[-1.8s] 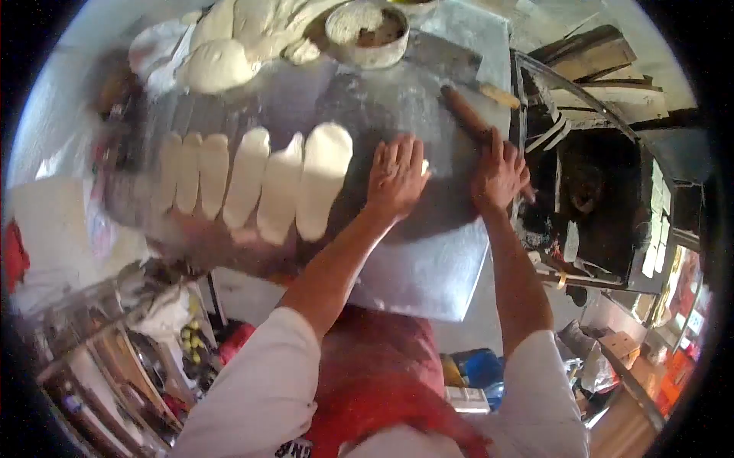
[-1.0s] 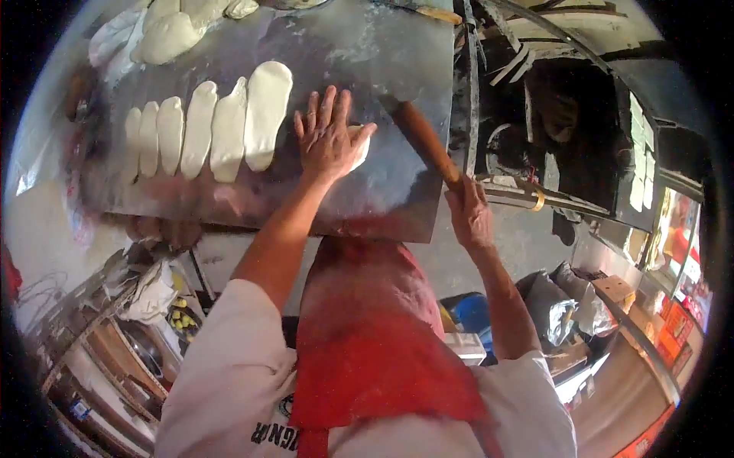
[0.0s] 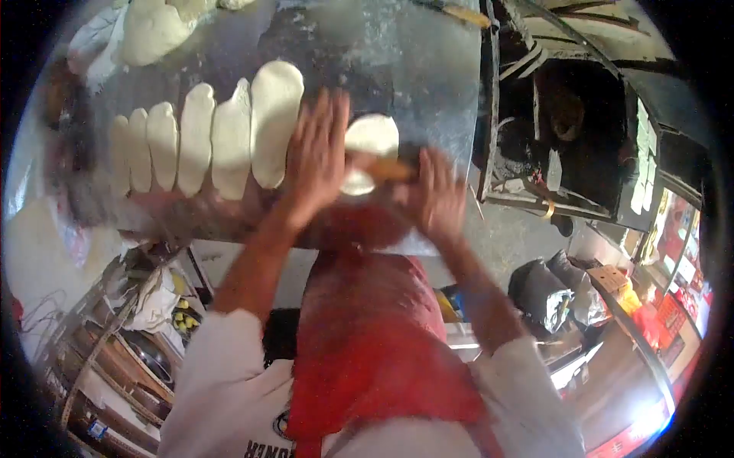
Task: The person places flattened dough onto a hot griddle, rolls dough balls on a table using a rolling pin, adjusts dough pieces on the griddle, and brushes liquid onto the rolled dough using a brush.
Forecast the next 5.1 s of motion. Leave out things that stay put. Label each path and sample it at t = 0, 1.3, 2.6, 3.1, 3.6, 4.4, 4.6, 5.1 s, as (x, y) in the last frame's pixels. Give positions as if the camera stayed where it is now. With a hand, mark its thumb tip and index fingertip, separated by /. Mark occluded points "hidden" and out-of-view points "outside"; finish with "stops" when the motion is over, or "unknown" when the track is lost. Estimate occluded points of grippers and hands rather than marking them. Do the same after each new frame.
wooden rolling pin: (384, 168) (471, 196) (436, 77) (459, 149) (469, 186) (394, 134) (396, 184) (404, 202)
oval dough piece: (370, 151) (365, 65) (314, 123) stops
oval dough piece: hidden hidden hidden (389, 196) (392, 166) (383, 161) (392, 155) (392, 151)
left hand: (369, 144)/(347, 93) (360, 115)/(373, 101) (383, 115)/(381, 77) (405, 203)/(393, 163) (413, 153)/(396, 112) (387, 114)/(367, 66) (382, 182)/(369, 130) (399, 223)/(381, 175)
right hand: (404, 179)/(428, 144) (465, 224)/(479, 198) (443, 95)/(453, 68) (471, 185)/(478, 154) (473, 219)/(482, 201) (413, 130)/(439, 95) (407, 198)/(434, 160) (414, 217)/(430, 182)

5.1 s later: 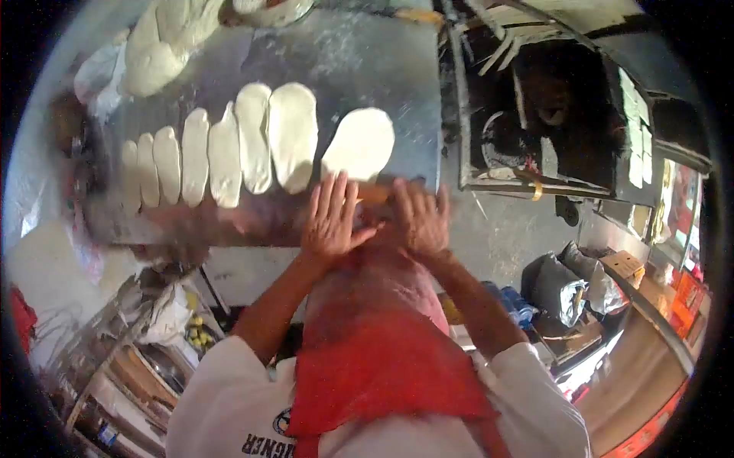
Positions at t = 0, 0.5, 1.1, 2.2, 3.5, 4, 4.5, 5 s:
wooden rolling pin: (378, 194) (465, 229) (369, 118) (319, 57) (324, 59) (372, 61) (313, 202) (373, 145)
oval dough piece: (292, 135) (292, 135) (292, 135) (307, 132) (309, 125) (309, 131) stops
long oval dough piece: (255, 136) (255, 136) (255, 136) (255, 136) (255, 136) (255, 136) (255, 136) (266, 123)
left hand: (375, 213)/(351, 169) (348, 109)/(344, 104) (340, 219)/(352, 206) (306, 208)/(308, 192) (333, 205)/(329, 178) (356, 231)/(349, 187) (310, 183)/(284, 140) (308, 197)/(279, 150)
right hand: (392, 208)/(401, 172) (452, 250)/(461, 231) (383, 139)/(389, 115) (320, 75)/(335, 62) (326, 72)/(340, 60) (366, 81)/(383, 71) (342, 218)/(323, 188) (394, 178)/(404, 155)

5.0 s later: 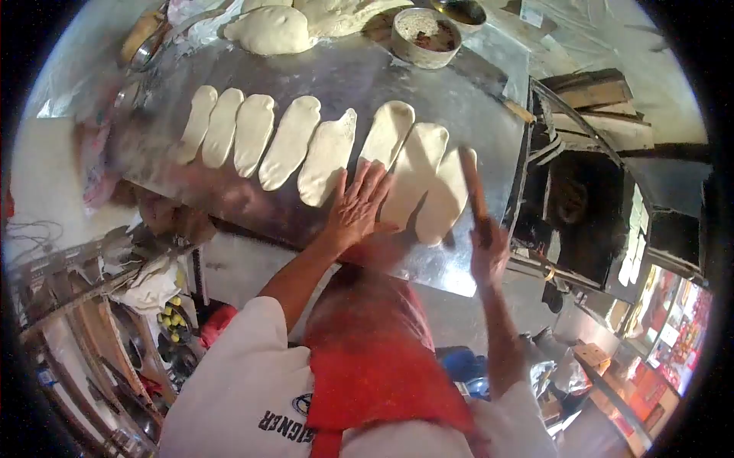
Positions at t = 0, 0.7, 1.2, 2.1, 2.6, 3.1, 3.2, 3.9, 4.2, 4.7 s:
wooden rolling pin: (478, 206) (631, 400) hidden hidden hidden hidden hidden hidden hidden hidden
long oval dough piece: (382, 147) (615, 419) hidden hidden hidden hidden hidden hidden hidden hidden
square flatbread dough: hidden hidden hidden (633, 220) (633, 220) (633, 220) (633, 220) (633, 220) (631, 219) (646, 243)
square flatbread dough: hidden hidden hidden (659, 292) (625, 239) (640, 262) (638, 277) (635, 248) stops
square flatbread dough: hidden hidden hidden (663, 315) (636, 271) (633, 277) stops

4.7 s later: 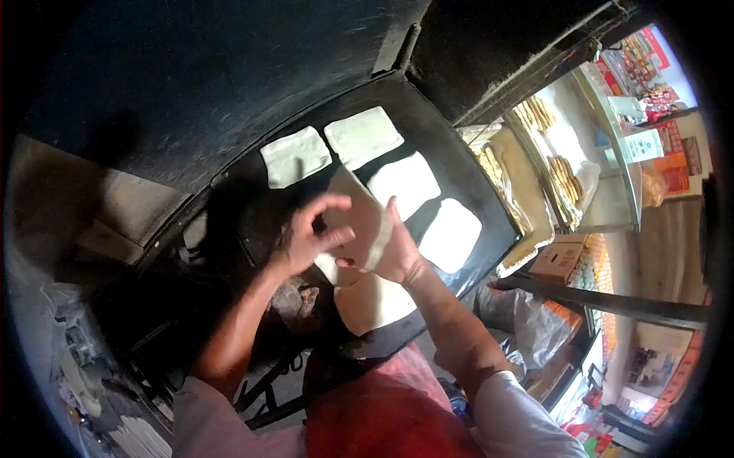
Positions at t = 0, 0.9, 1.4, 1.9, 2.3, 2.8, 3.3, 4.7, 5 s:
square flatbread dough: (358, 218) (288, 222) stops
square flatbread dough: (405, 185) (406, 192) (337, 218) (399, 185) (403, 186) (403, 186) (403, 186) (403, 186) (414, 177)
square flatbread dough: (337, 268) (337, 268) (337, 268) (337, 268) (337, 268) (337, 268) (337, 268) (360, 244) (363, 244)
square flatbread dough: (451, 236) (451, 236) (451, 236) (443, 235) (439, 242) (436, 246) (456, 273) (442, 244) (436, 252)
left hand: (337, 213)/(333, 195) (324, 203)/(307, 168) (297, 207)/(339, 204) (381, 177)/(379, 152) (438, 256)/(434, 251) (431, 264)/(421, 255) (424, 260)/(448, 251) (352, 262)/(330, 225) (356, 264)/(337, 224)
right hand: (394, 199)/(347, 208) (419, 186)/(434, 178) (355, 165)/(366, 153) (435, 225)/(444, 207) (461, 238)/(472, 221) (461, 241)/(467, 230) (493, 288)/(482, 269) (435, 270)/(443, 234) (406, 230)/(414, 197)

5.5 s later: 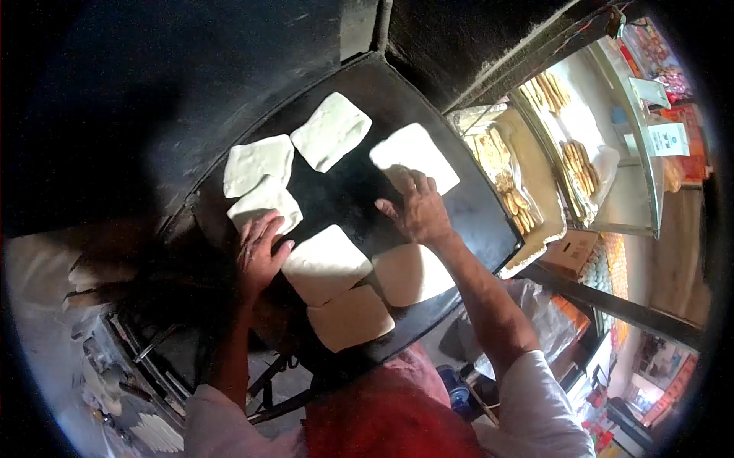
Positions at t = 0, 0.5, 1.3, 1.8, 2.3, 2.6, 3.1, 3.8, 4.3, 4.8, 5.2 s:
square flatbread dough: (265, 207) (248, 233) (248, 233) (248, 232) (249, 237) (249, 237) (249, 237) hidden hidden hidden hidden
square flatbread dough: (326, 264) (331, 260) (309, 269) (311, 286) (312, 290) (312, 293) (312, 293) hidden hidden hidden hidden
square flatbread dough: (413, 273) (435, 276) (451, 262) (445, 249) (440, 244) (440, 244) (440, 244) hidden hidden hidden hidden
square flatbread dough: (350, 318) (350, 318) (379, 318) (380, 320) (389, 318) (393, 321) (393, 321) hidden hidden hidden hidden
left hand: (290, 244)/(282, 220) (329, 297)/(323, 258) (352, 329)/(335, 299) (289, 283)/(257, 250) (349, 351)/(328, 322) (326, 447)/(339, 407) outside outside outside (136, 438)/(137, 433) (137, 446)/(138, 440)
right hand: (378, 203)/(399, 171) (415, 304)/(425, 267) (395, 344)/(405, 299) (421, 292)/(442, 253) (395, 362)/(403, 331) outside/(361, 444) outside/(278, 452) outside/(225, 457) (175, 429)/(168, 422) (167, 428)/(162, 418) (168, 442)/(164, 439)

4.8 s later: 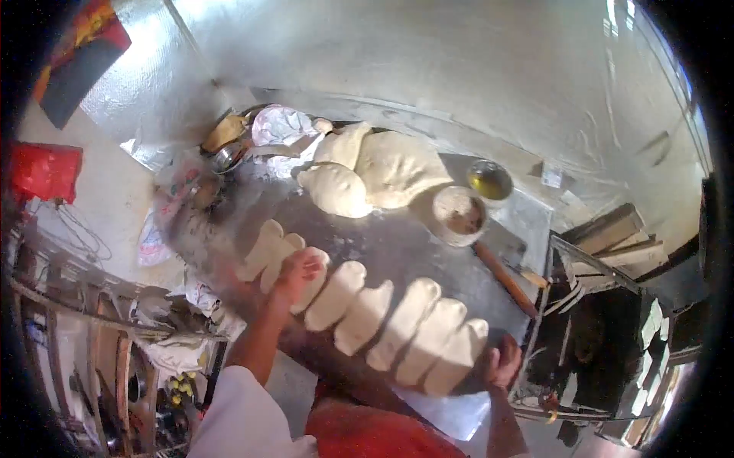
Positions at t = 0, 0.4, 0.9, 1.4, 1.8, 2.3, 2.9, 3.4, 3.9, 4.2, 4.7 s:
steel oil bowl: (228, 157) (228, 157) (228, 157) (239, 164) (271, 223) (291, 287) (249, 262) (239, 249) (209, 253) (212, 252) (217, 251)
orange-handled pastry brush: hidden (239, 152) (239, 152) (249, 159) (268, 214) (289, 289) (254, 263) (253, 258) (217, 259) (233, 234) (231, 276)
dark-handled pastry brush: hidden hidden hidden hidden (289, 267) (294, 313) (246, 286) (235, 273) (203, 276) (205, 277) (209, 274)
left hand: (303, 249)/(312, 251) (200, 218)/(212, 219) (226, 186)/(235, 188) (241, 181)/(244, 175) (264, 248)/(275, 243) (283, 293)/(298, 293) (252, 278)/(261, 275) (236, 264)/(243, 263) (204, 273)/(208, 269) (206, 273)/(211, 268) (210, 267)/(218, 269)
right hand: (496, 350)/(507, 337) (432, 354)/(446, 347) (345, 317)/(354, 311) (318, 287)/(324, 282) (288, 230)/(302, 220) (308, 295)/(311, 293) (267, 271)/(275, 273) (274, 264)/(280, 266) (231, 278)/(232, 268) (242, 259)/(242, 246) (249, 296)/(249, 283)

